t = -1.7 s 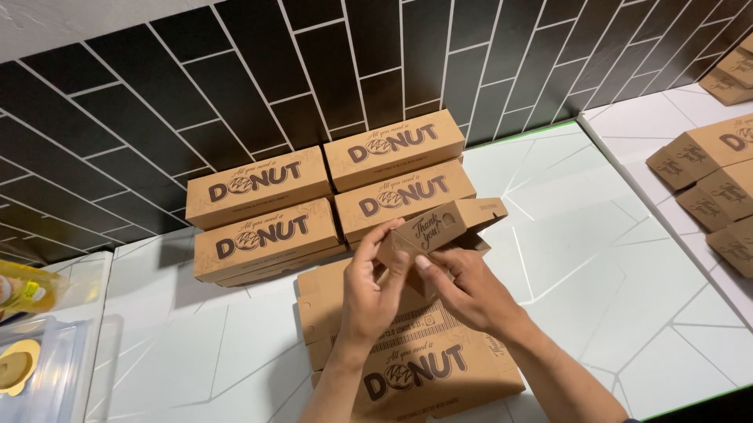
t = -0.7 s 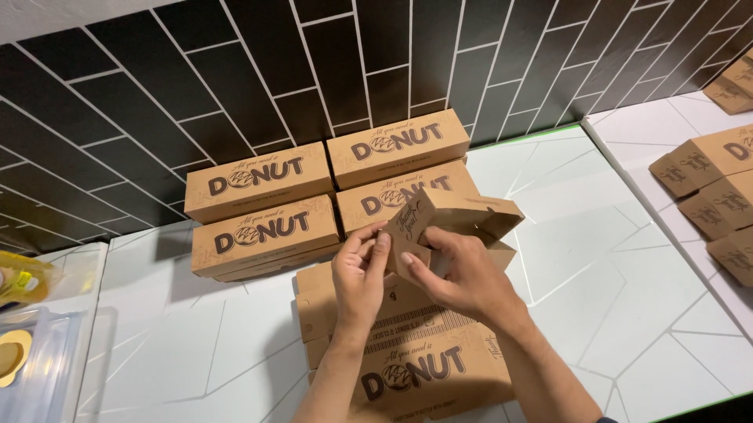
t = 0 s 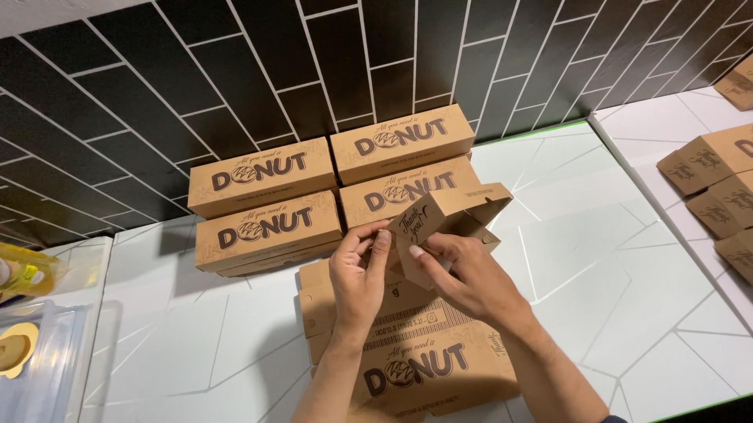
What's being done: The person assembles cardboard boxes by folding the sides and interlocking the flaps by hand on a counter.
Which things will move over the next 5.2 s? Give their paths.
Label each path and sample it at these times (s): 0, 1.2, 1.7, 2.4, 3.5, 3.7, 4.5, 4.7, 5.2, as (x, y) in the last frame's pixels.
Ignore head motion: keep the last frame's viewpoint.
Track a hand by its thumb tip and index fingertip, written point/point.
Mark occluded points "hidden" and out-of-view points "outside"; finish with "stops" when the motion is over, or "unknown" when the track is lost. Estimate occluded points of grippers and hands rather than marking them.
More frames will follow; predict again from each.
brown cardboard donut box: (442, 229) (439, 219) (398, 230) (392, 218) (411, 233) (410, 230) (411, 236) stops
left hand: (388, 232)/(390, 222) (337, 237)/(347, 212) (303, 226)/(302, 217) (282, 215)/(272, 218) (295, 257)/(298, 206) (301, 263)/(305, 213) (297, 263)/(305, 231) (293, 264)/(310, 234) (290, 299)/(312, 237)
right hand: (421, 250)/(427, 276) (447, 263)/(433, 215) (425, 286)/(417, 245) (496, 221)/(504, 156) (540, 184)/(504, 180) (552, 182)/(504, 172) (548, 187)/(501, 186) (543, 188)/(500, 188) (540, 193)/(501, 201)

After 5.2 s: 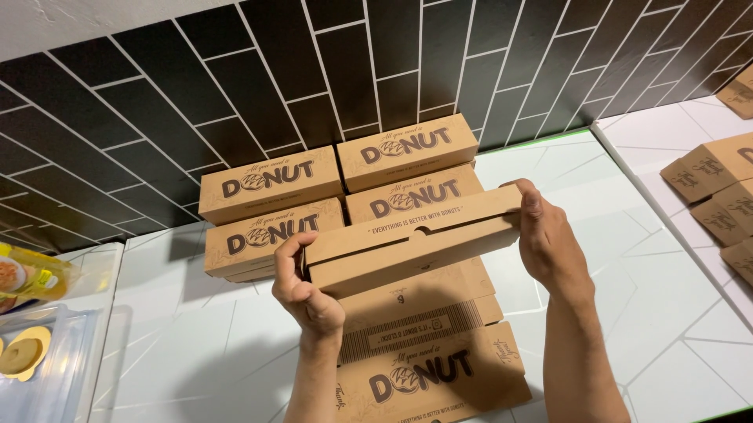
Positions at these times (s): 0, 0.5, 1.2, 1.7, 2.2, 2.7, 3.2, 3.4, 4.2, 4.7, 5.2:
brown cardboard donut box: (414, 241) (423, 241) (402, 246) (396, 257) (395, 260) (390, 258) (389, 256) stops
left hand: (295, 299)/(316, 240) (376, 275)/(345, 224) (353, 266)/(340, 227) (355, 276)/(348, 247) (389, 293)/(396, 248) (344, 274)/(330, 249) (388, 288)/(388, 252) (375, 280)/(361, 254) (357, 278)/(351, 255) (392, 280)/(379, 251) (349, 278)/(335, 256)
right hand: (538, 197)/(500, 206) (550, 192)/(502, 205) (459, 253)/(453, 207) (444, 281)/(443, 221) (431, 302)/(402, 240) (437, 271)/(441, 228) (432, 299)/(395, 246) (417, 279)/(411, 237) (413, 278)/(409, 238) (413, 289)/(390, 244) (427, 266)/(431, 228)

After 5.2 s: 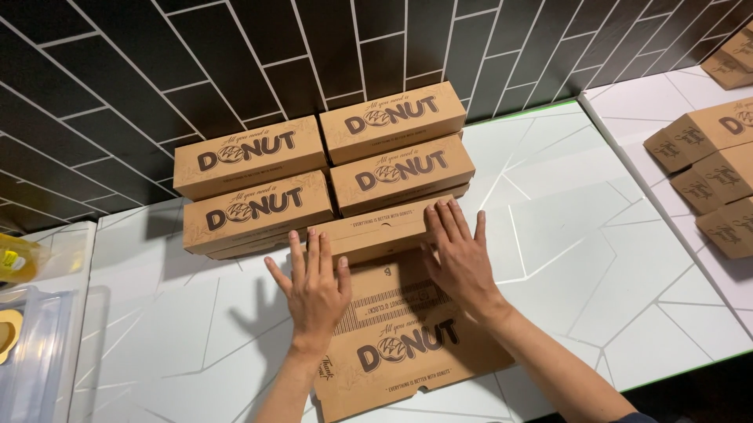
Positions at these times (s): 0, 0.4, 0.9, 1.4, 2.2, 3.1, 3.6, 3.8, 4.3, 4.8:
left hand: (344, 261)/(328, 238) (385, 259)/(378, 231) (374, 261)/(361, 232) (332, 261)/(325, 232) (363, 254)/(344, 217) (361, 247)/(339, 214) (383, 256)/(384, 225) (373, 250)/(365, 226) (391, 256)/(382, 226) (382, 248)/(371, 224)
right hand: (423, 246)/(427, 207) (401, 266)/(382, 226) (400, 264)/(394, 218) (415, 249)/(431, 202) (417, 246)/(420, 205) (428, 232)/(414, 203) (418, 261)/(385, 219) (404, 254)/(394, 216) (416, 263)/(392, 217) (445, 244)/(466, 205)

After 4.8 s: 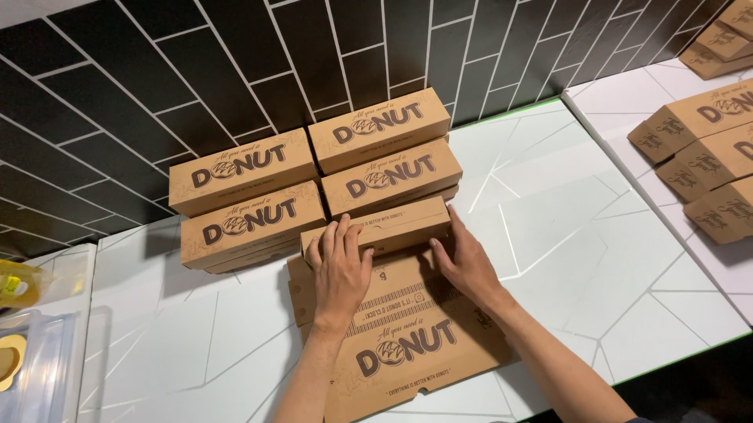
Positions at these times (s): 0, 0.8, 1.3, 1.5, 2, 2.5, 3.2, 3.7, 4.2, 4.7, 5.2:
left hand: (371, 251)/(359, 228) (370, 256)/(344, 218) (373, 237)/(378, 207) (368, 238)/(377, 210) (371, 241)/(378, 223) (372, 240)/(367, 221) (377, 250)/(379, 230) (367, 245)/(360, 233) (361, 248)/(350, 232) (364, 247)/(365, 232) (377, 247)/(379, 223)
right hand: (431, 242)/(450, 204) (396, 228)/(382, 206) (390, 230)/(393, 190) (387, 235)/(376, 203) (397, 233)/(385, 225) (396, 231)/(394, 220) (394, 240)/(379, 235) (402, 237)/(397, 225) (401, 237)/(398, 224) (398, 238)/(383, 228) (394, 238)/(379, 220)

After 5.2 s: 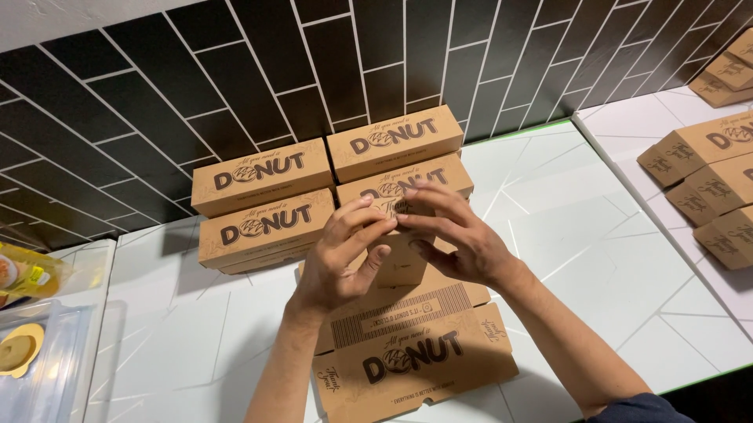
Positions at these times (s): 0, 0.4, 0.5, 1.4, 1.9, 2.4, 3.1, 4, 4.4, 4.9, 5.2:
brown cardboard donut box: (397, 241) (395, 241) (394, 243) (396, 243) (394, 242) (423, 228) (418, 240) (397, 248) (393, 256) stops
left hand: (393, 246)/(396, 223) (382, 250)/(371, 226) (388, 253)/(381, 229) (385, 248)/(389, 232) (385, 247)/(375, 228) (401, 272)/(391, 231) (371, 259)/(357, 227) (393, 270)/(407, 244) (372, 272)/(373, 250) (378, 271)/(375, 261) (393, 278)/(396, 266)
right hand: (409, 238)/(397, 220) (406, 240)/(412, 224) (402, 245)/(404, 229) (399, 247)/(390, 231) (402, 248)/(398, 225) (440, 228)/(456, 202) (467, 243)/(483, 221) (419, 250)/(397, 226) (420, 261)/(409, 248) (420, 264)/(418, 256) (406, 273)/(396, 264)

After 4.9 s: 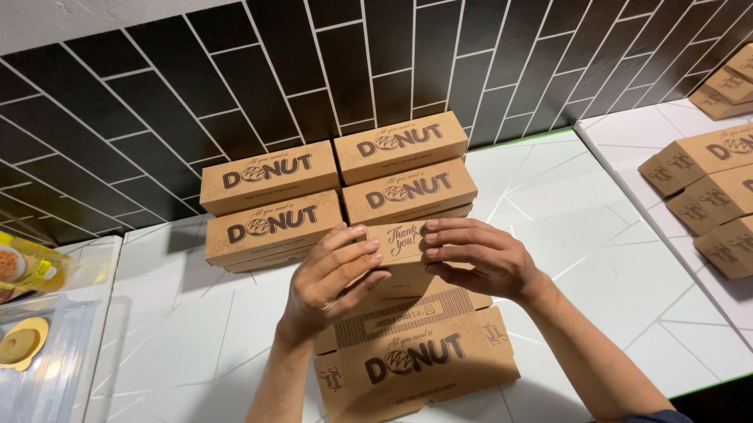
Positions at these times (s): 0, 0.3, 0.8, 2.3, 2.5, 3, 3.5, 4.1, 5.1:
left hand: (384, 272)/(382, 262) (398, 278)/(402, 267) (392, 274)/(398, 264) (400, 272)/(404, 254) (389, 273)/(394, 257) (401, 279)/(405, 262) (389, 278)/(391, 268) (388, 277)/(387, 267) (402, 281)/(404, 269)
right hand: (425, 266)/(424, 257) (412, 274)/(402, 264) (421, 268)/(411, 256) (417, 265)/(402, 250) (420, 265)/(410, 253) (417, 273)/(404, 259) (423, 274)/(415, 263) (432, 269)/(423, 259) (419, 275)/(410, 267)

